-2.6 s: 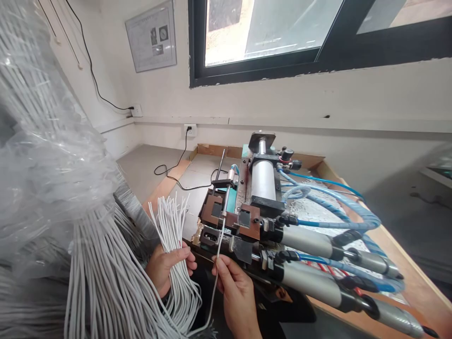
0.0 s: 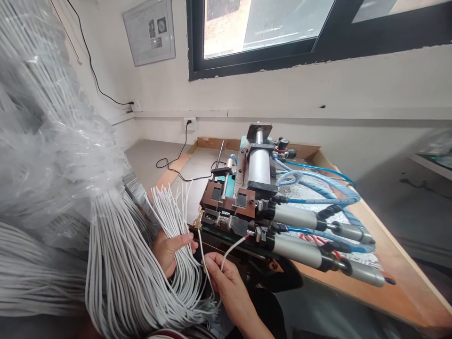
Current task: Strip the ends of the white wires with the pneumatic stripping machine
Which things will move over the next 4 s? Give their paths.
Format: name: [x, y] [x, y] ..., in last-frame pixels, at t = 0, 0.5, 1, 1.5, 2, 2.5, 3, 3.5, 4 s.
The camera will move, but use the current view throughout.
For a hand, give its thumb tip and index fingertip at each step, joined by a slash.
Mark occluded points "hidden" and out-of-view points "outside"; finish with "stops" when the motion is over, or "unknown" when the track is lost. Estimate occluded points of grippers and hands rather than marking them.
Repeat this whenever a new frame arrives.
bundle of white wires: [179, 240] [177, 235] [181, 232] [183, 233] [174, 240] [168, 241] [153, 225] [165, 237] [170, 232]
single white wire: [202, 250] [220, 226] [221, 218] [214, 228] [191, 251] [188, 251] [206, 260] [193, 262] [223, 228]
left hand: [193, 234]/[190, 231] [191, 234]/[188, 230] [194, 230]/[189, 226] [198, 233]/[195, 228] [194, 241]/[190, 236] [187, 238]/[183, 236] [170, 220]/[171, 223] [184, 234]/[182, 238] [184, 225]/[184, 226]
right hand: [209, 255]/[205, 268] [217, 232]/[213, 255] [222, 224]/[223, 245] [215, 236]/[217, 260] [195, 265]/[200, 284] [192, 266]/[192, 279] [207, 291]/[205, 297] [198, 285]/[198, 298] [220, 239]/[217, 239]

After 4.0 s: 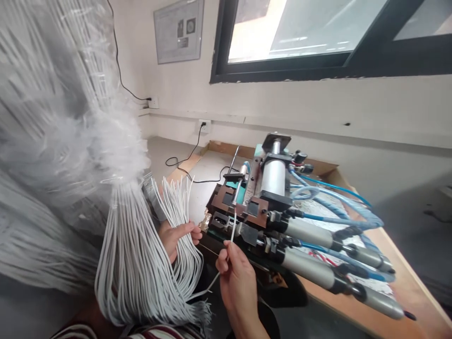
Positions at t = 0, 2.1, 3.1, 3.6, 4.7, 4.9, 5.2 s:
bundle of white wires: [181, 229] [182, 236] [189, 232] [187, 234] [196, 236] [196, 237] [198, 241]
single white wire: [233, 233] [208, 273] hidden hidden hidden hidden hidden
single white wire: hidden hidden [229, 228] [220, 247] hidden hidden hidden
left hand: [195, 223]/[194, 225] [196, 234]/[196, 227] [198, 236]/[196, 221] [200, 235]/[197, 230] [209, 236]/[205, 232] [209, 239]/[205, 233] [213, 248]/[212, 237]
right hand: [230, 243]/[225, 243] [213, 293]/[207, 286] [227, 237]/[221, 237] [216, 266]/[215, 266] [228, 238]/[221, 242] [228, 237]/[220, 241] [219, 234]/[211, 237]

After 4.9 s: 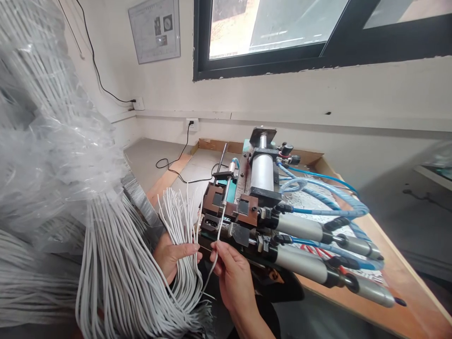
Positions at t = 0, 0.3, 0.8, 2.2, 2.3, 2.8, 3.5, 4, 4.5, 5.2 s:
single white wire: [219, 234] [224, 236] [240, 243] [260, 271] [259, 271] hidden hidden hidden hidden hidden
single white wire: hidden [209, 226] [219, 235] [252, 265] [250, 264] hidden hidden hidden hidden hidden
single white wire: hidden hidden hidden hidden hidden [201, 233] [220, 235] [234, 249] [243, 255] [238, 252]
single white wire: hidden hidden hidden hidden hidden hidden hidden [210, 233] [219, 238] [225, 244]
left hand: [198, 246]/[195, 240] [203, 257]/[201, 243] [203, 260]/[202, 249] [197, 250]/[193, 243] [197, 251]/[192, 243] [197, 249]/[195, 235] [199, 246]/[195, 241] [201, 256]/[199, 251] stops
right hand: [218, 241]/[211, 246] [208, 241]/[202, 243] [214, 244]/[210, 247] [218, 266]/[212, 268] [217, 264]/[211, 266] [202, 272]/[204, 267] [216, 248]/[211, 255] [211, 248]/[206, 253] [213, 248]/[211, 250] [209, 247]/[205, 252]

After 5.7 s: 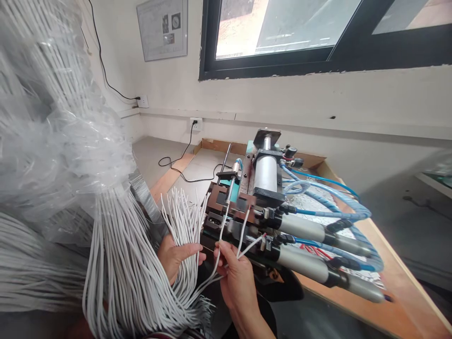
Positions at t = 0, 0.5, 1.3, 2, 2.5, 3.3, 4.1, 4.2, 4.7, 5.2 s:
single white wire: [249, 248] [255, 263] [248, 260] hidden hidden hidden hidden hidden hidden hidden
single white wire: [242, 235] [249, 252] hidden hidden hidden hidden hidden hidden hidden hidden
single white wire: [222, 231] [249, 246] [241, 244] hidden hidden hidden hidden hidden hidden hidden
single white wire: hidden hidden [210, 231] [221, 233] hidden hidden hidden hidden hidden hidden
single white wire: hidden hidden hidden [203, 233] [223, 241] hidden hidden hidden hidden hidden
single white wire: hidden hidden hidden hidden hidden hidden [209, 228] [220, 231] [224, 236] hidden
small bunch of stripped white wires: hidden hidden hidden [246, 246] [249, 263] [244, 258] [234, 244] [242, 253] [250, 259] [237, 250]
left hand: [201, 244]/[198, 239] [203, 249]/[201, 248] unknown
right hand: [220, 239]/[217, 244] [214, 250]/[211, 253] [207, 249]/[204, 251] [218, 241]/[213, 244] [216, 262]/[212, 261] [211, 253]/[206, 254] [207, 248]/[202, 248] [210, 249]/[206, 251] [217, 253]/[214, 260] [205, 250]/[201, 254]

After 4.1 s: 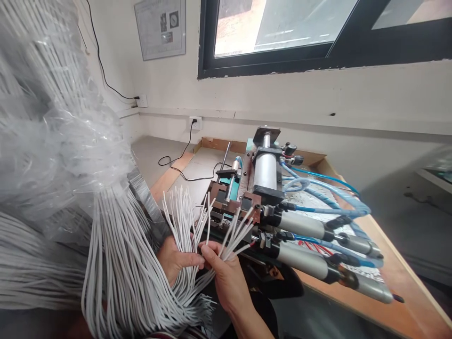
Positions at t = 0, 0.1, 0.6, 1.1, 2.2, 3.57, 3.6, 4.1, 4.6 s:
bundle of white wires: [187, 250] [186, 249] [185, 244] [185, 249] [178, 246] [187, 245] [187, 245] [181, 242] hidden
single white wire: [208, 226] [219, 228] [224, 234] hidden hidden hidden hidden hidden hidden
small bunch of stripped white wires: [233, 241] [242, 250] [249, 256] [236, 247] [212, 259] hidden hidden hidden hidden
single white wire: hidden hidden hidden hidden hidden [226, 234] [228, 235] [247, 242] [229, 234]
single white wire: hidden hidden hidden hidden hidden [214, 225] [217, 227] [222, 230] hidden
left hand: [205, 257]/[202, 250] [204, 255]/[200, 248] [197, 241]/[192, 236] [204, 256]/[200, 250] [194, 241]/[187, 235] [203, 243]/[198, 239] [202, 241]/[197, 239] [196, 238]/[192, 238] unknown
right hand: [206, 245]/[201, 246] [209, 247]/[205, 249] [216, 251]/[213, 258] [205, 248]/[200, 252] [205, 270]/[206, 273] [208, 239]/[205, 241] [210, 239]/[206, 241] [221, 238]/[216, 242] [209, 232]/[201, 231]

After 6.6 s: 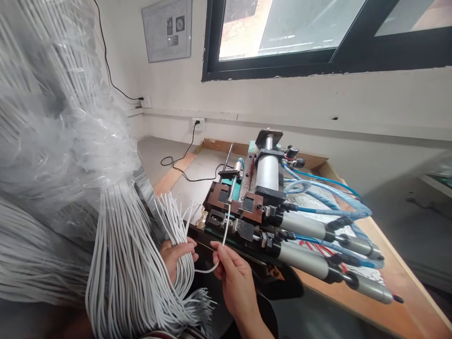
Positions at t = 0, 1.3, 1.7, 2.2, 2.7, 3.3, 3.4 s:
bundle of white wires: [181, 247] [180, 244] [181, 244] [181, 242] [187, 239] [195, 234] [195, 234]
single white wire: hidden [226, 230] [225, 234] [208, 256] hidden hidden hidden
single white wire: hidden hidden hidden hidden [219, 237] [226, 227] [226, 227]
left hand: [196, 244]/[194, 244] [192, 240]/[192, 241] [191, 240]/[190, 239] [193, 237]/[195, 240] [201, 235]/[200, 235] [206, 229]/[206, 227] [207, 229]/[205, 227]
right hand: [220, 245]/[212, 243] [222, 238]/[215, 238] [225, 242]/[218, 246] [205, 271]/[201, 269] [211, 251]/[207, 252] [224, 234]/[223, 237] [224, 233]/[222, 235]

